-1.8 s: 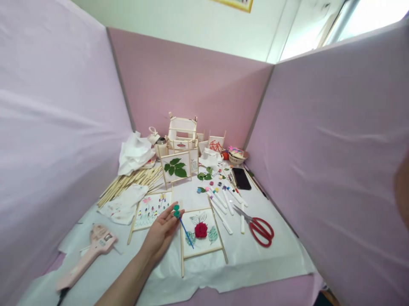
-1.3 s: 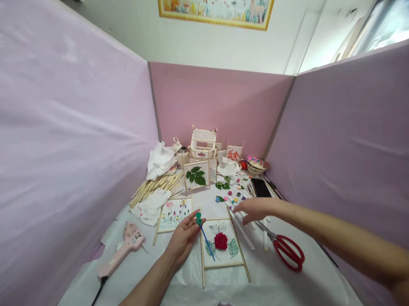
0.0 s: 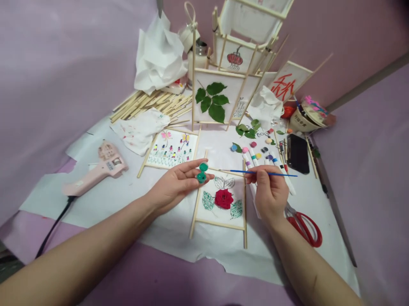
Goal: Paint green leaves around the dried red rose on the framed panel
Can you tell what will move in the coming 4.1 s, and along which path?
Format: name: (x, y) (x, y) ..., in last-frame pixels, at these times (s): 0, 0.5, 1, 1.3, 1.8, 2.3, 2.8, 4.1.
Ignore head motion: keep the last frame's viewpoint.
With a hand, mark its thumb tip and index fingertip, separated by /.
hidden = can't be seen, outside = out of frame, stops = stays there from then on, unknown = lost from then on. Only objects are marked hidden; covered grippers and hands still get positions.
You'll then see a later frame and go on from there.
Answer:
thin blue paintbrush: (257, 173) (256, 189) (252, 188) stops
right hand: (259, 169)/(252, 172) (244, 186)/(241, 193) (240, 187)/(237, 192) (240, 186)/(236, 192) (242, 186)/(237, 192) (240, 185)/(238, 189) (240, 185)/(237, 188) (239, 186)/(237, 185)

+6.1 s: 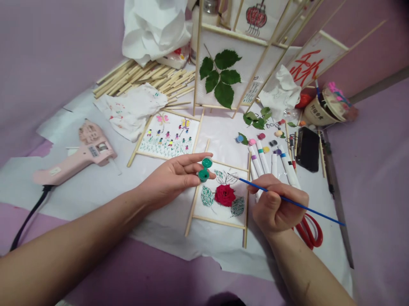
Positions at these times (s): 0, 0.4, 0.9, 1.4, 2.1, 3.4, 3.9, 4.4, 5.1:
small green paint pot with flip lid: (204, 173) (207, 177) (210, 185) (211, 188) (205, 175) (205, 171) stops
thin blue paintbrush: hidden (330, 194) (358, 238) (285, 206) (268, 172) (252, 171) stops
left hand: (205, 181)/(210, 156) (207, 189)/(212, 160) (209, 197)/(217, 168) (210, 200)/(219, 172) (206, 186)/(211, 159) (204, 181)/(209, 157) stops

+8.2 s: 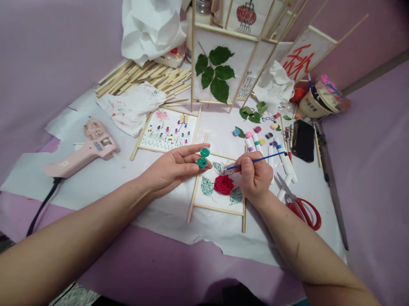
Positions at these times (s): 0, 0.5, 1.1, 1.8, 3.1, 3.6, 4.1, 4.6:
thin blue paintbrush: (254, 160) (253, 161) (248, 160) (248, 160) (248, 161) (249, 161) (250, 162) (287, 171)
right hand: (243, 160)/(236, 165) (243, 160)/(235, 165) (240, 159)/(233, 165) (240, 159)/(233, 165) (240, 160)/(235, 166) (240, 159)/(234, 166) (241, 161)/(235, 167) (286, 171)/(270, 170)

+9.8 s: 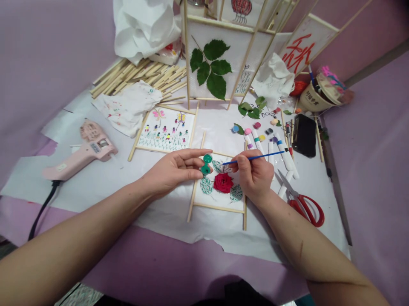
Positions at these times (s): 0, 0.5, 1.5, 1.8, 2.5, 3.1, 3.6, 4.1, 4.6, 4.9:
thin blue paintbrush: (251, 158) (250, 160) (249, 160) (252, 160) (253, 161) (254, 161) (278, 167) (265, 181) (279, 166) (257, 159)
right hand: (239, 156)/(234, 163) (238, 158)/(235, 164) (237, 159)/(234, 164) (238, 159)/(236, 165) (241, 158)/(237, 165) (241, 159)/(237, 165) (266, 165)/(253, 164) (248, 181)/(238, 175) (264, 163)/(247, 163) (247, 157)/(238, 162)

